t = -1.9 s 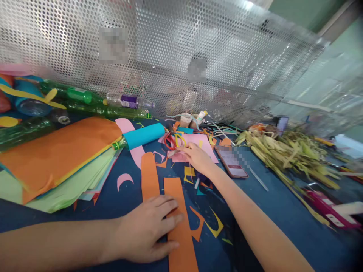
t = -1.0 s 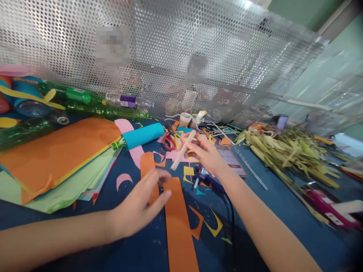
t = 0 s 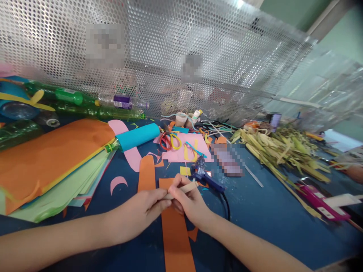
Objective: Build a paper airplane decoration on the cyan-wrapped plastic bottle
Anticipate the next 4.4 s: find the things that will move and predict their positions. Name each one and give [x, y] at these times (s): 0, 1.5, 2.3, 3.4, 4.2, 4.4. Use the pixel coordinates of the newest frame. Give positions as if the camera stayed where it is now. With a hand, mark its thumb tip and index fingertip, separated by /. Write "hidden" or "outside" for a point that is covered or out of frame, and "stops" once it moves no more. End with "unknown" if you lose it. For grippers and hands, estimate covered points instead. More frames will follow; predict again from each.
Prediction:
beige pen: [181, 191] [179, 186] [183, 187] [188, 186] [179, 186] [179, 187]
left hand: [171, 200]/[175, 210] [170, 228]/[171, 212] stops
right hand: [170, 186]/[176, 193] [170, 180]/[177, 187] [174, 179]/[180, 186] [180, 181]/[187, 187] [172, 180]/[178, 187] [171, 182]/[177, 188]

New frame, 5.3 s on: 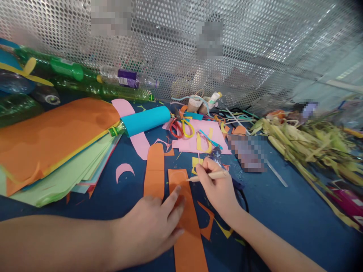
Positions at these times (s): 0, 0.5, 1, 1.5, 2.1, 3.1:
beige pen: [208, 177] [206, 178] [213, 163] [201, 174] [189, 172] [212, 142]
left hand: [180, 228]/[183, 202] [180, 227]/[183, 204] [168, 185]/[179, 174] [172, 177]/[178, 168] [171, 175]/[173, 172] [179, 183]/[176, 159]
right hand: [197, 164]/[207, 178] [194, 166]/[205, 178] [216, 159]/[210, 160] [202, 163]/[209, 176] [193, 165]/[197, 171] [207, 141]/[203, 134]

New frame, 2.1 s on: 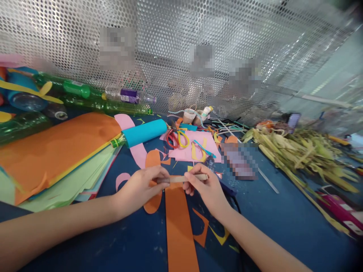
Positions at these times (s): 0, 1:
beige pen: [183, 179] [204, 152]
left hand: [167, 182]/[169, 180] [174, 190]/[172, 168]
right hand: [186, 172]/[191, 178] [200, 151]/[196, 144]

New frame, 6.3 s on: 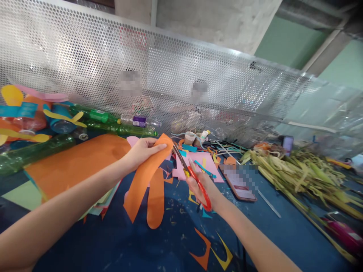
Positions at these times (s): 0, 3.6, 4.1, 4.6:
orange rectangular paper strip: [146, 173] [150, 156] [149, 145] [140, 147]
left hand: [167, 145]/[168, 148] [189, 182]/[182, 182] [165, 145]/[164, 142] [170, 152]/[169, 150]
right hand: [184, 177]/[192, 189] [188, 174]/[183, 187] [181, 180]/[172, 187] [184, 180]/[178, 188]

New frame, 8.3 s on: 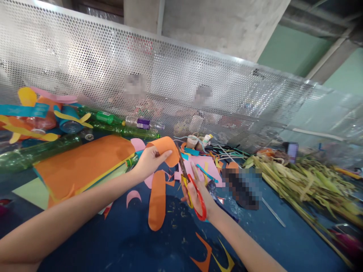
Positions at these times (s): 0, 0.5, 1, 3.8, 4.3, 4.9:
orange rectangular paper strip: [159, 146] [159, 146] [162, 150] [176, 186] [176, 186] [175, 179]
scissors with red and yellow handles: [187, 181] [187, 180] [192, 174] hidden hidden [196, 174]
left hand: [171, 153]/[163, 161] [171, 153]/[167, 159] [174, 155]/[176, 158] [181, 163]/[182, 167] [182, 163]/[182, 167] [172, 157]/[174, 161]
right hand: [187, 182]/[175, 173] [186, 181]/[176, 171] [179, 177]/[182, 180] unknown

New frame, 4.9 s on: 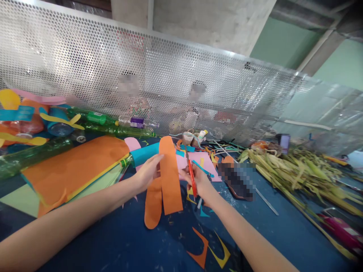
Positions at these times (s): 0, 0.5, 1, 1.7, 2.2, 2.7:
orange rectangular paper strip: [170, 177] [180, 171] [171, 155] [160, 149] [161, 152] [162, 152]
scissors with red and yellow handles: [191, 170] [191, 168] [198, 163] [178, 184] stops
left hand: [166, 155]/[168, 158] [166, 152]/[168, 151] [162, 151]/[161, 149] [158, 148]/[158, 146] [163, 150]/[162, 150] [163, 151]/[164, 149]
right hand: [178, 173]/[186, 172] [189, 174]/[189, 169] [186, 166]/[187, 167] [178, 172]/[173, 195] [175, 177]/[172, 191] [174, 178]/[173, 191]

